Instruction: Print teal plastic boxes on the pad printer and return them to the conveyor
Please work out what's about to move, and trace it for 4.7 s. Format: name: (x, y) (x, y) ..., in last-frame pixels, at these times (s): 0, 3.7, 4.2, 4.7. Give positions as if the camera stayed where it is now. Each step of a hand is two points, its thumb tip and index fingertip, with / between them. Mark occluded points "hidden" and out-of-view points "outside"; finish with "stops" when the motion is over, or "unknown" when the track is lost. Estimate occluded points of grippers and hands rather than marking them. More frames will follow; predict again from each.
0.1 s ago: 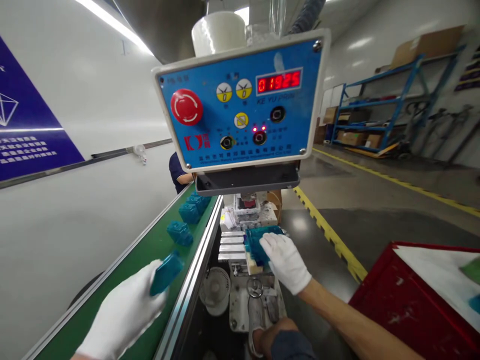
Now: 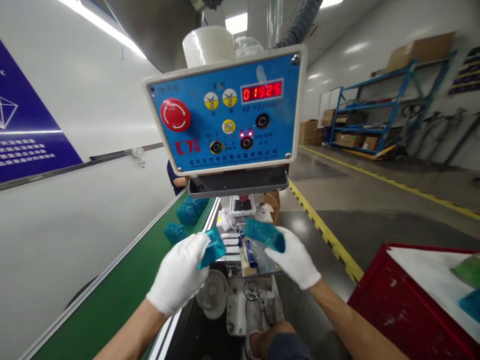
teal plastic box: (212, 247) (164, 250) (168, 236) (168, 236)
teal plastic box: hidden outside (127, 328) (184, 259)
left hand: (201, 259)/(211, 243) outside/(164, 331) unknown
right hand: (269, 247)/(269, 232) (171, 267)/(174, 252) (180, 282)/(179, 270) (269, 254)/(259, 242)

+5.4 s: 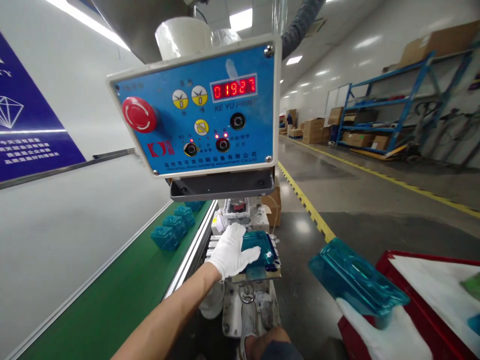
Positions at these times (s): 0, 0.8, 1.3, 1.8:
teal plastic box: (198, 253) (152, 257) (156, 245) (156, 245)
teal plastic box: (255, 249) (246, 252) stops
left hand: (258, 249)/(246, 230) (98, 349)/(106, 331) unknown

